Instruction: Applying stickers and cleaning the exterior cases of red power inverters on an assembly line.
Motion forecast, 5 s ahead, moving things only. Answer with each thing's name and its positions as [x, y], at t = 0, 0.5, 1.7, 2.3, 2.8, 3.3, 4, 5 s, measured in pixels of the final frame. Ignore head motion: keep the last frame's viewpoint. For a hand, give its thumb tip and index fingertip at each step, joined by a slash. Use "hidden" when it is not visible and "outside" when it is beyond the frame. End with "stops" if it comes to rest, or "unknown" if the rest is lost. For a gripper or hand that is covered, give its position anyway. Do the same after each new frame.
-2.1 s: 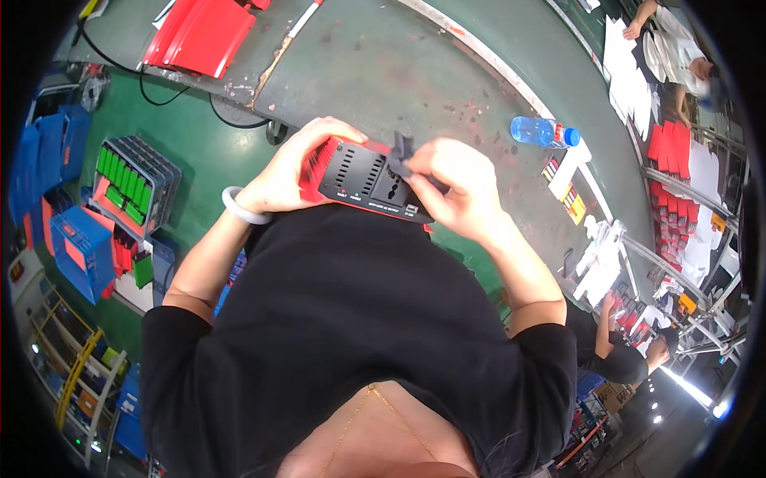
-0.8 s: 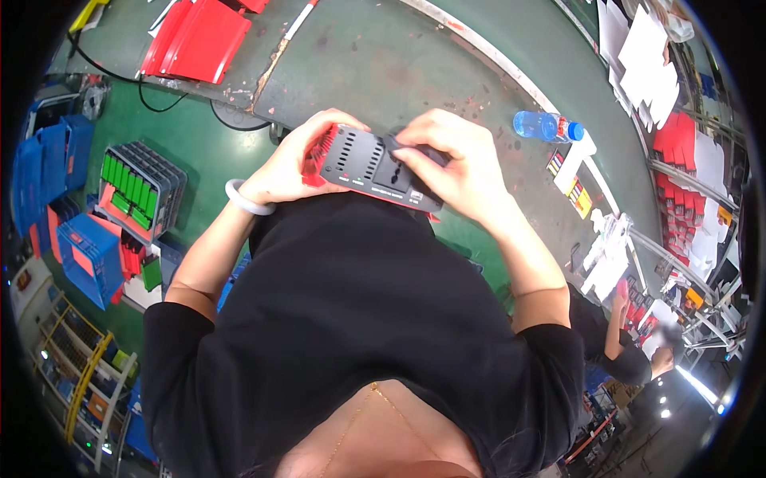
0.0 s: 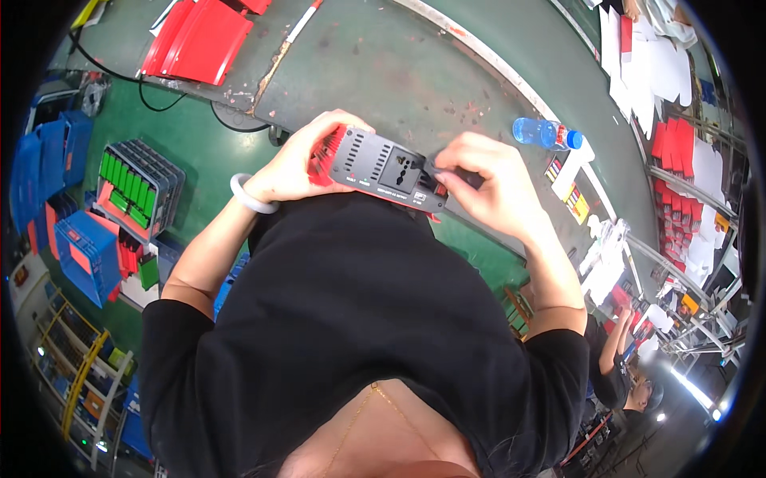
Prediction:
red power inverter: [378, 167] [370, 158] [376, 176] [375, 169] [377, 176] [377, 178] [375, 181] [350, 101]
dark grey wiping cloth: [433, 170] [393, 152] [446, 192] [446, 186] [450, 197] [447, 198] [470, 151] [353, 48]
left hand: [356, 189]/[369, 133] [354, 185]/[363, 126] [349, 199]/[365, 142] [347, 196]/[361, 138] [350, 197]/[365, 143] [348, 199]/[366, 144] [344, 201]/[359, 146] [336, 137]/[337, 84]
right hand: [442, 180]/[439, 169] [417, 163]/[413, 150] [452, 195]/[445, 189] [450, 194]/[444, 186] [447, 198]/[443, 190] [447, 200]/[443, 192] [495, 134]/[492, 131] [456, 140]/[424, 145]

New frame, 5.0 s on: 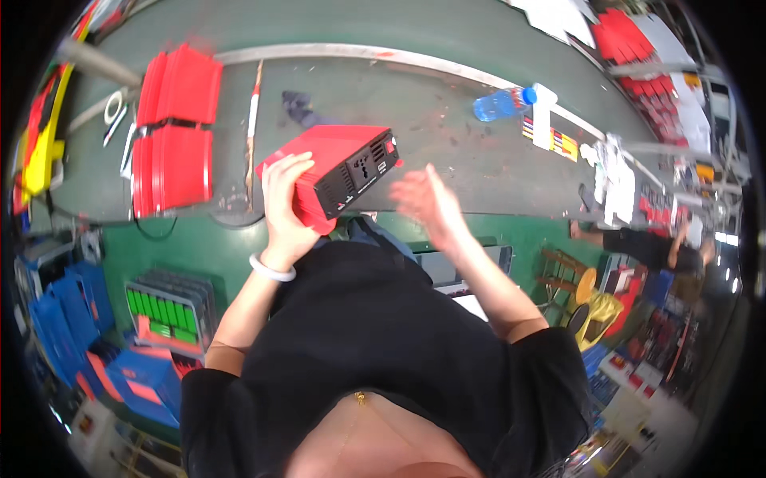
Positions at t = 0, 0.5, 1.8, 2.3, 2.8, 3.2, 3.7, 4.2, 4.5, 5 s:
red power inverter: [332, 171] [466, 180] [529, 174] stops
yellow and black 1000W sticker: [537, 131] [537, 131] [537, 131] [532, 132] [584, 164] [577, 191] [550, 188] [507, 203] [494, 198] [510, 177]
white backing paper: [542, 116] [542, 116] [542, 116] [535, 112] [564, 157] [558, 176] [527, 180] [496, 194] [482, 189] [429, 143]
left hand: [336, 206]/[315, 164] [426, 240]/[454, 201] [531, 178]/[529, 150] [517, 184]/[511, 154] [536, 164]/[522, 153] [536, 196]/[536, 193] [513, 206]/[508, 199] [494, 215]/[489, 206] [484, 213]/[480, 203] [391, 142]/[390, 142]
right hand: [432, 157]/[408, 173] [475, 198]/[476, 190] [533, 117]/[537, 116] [522, 115]/[540, 116] [566, 174]/[572, 168] [556, 196]/[561, 189] [521, 213]/[528, 204] [501, 219]/[500, 212] [487, 215]/[484, 208] [527, 194]/[523, 190]

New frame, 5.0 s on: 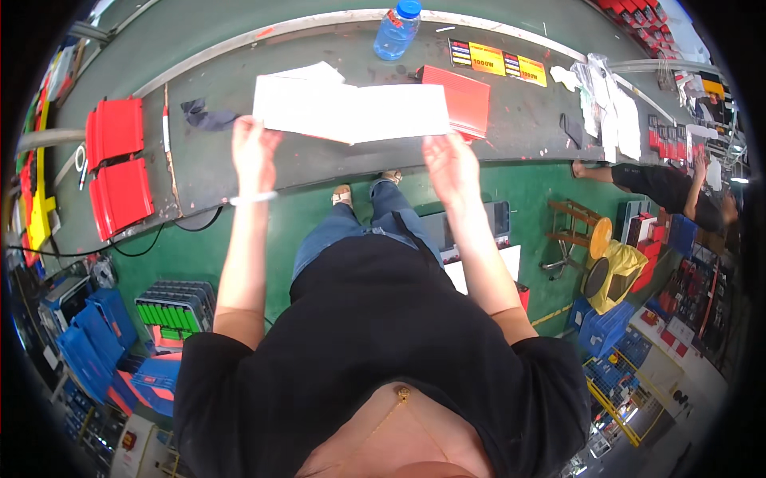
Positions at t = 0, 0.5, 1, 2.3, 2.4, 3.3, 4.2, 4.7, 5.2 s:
yellow and black 1000W sticker: [401, 112] [442, 147] [400, 160] [457, 102] [456, 107] [456, 114] stops
white backing paper: [304, 105] [249, 107] stops
left hand: [258, 119]/[258, 119] [352, 130]/[353, 119] [376, 146]/[384, 144] [422, 88]/[419, 89] [420, 94]/[416, 96] [417, 97]/[413, 100] stops
right hand: [448, 130]/[443, 126] [453, 148]/[454, 147] [426, 158]/[427, 152] [494, 116]/[495, 118] [493, 119]/[495, 120] [489, 120]/[504, 114] stops

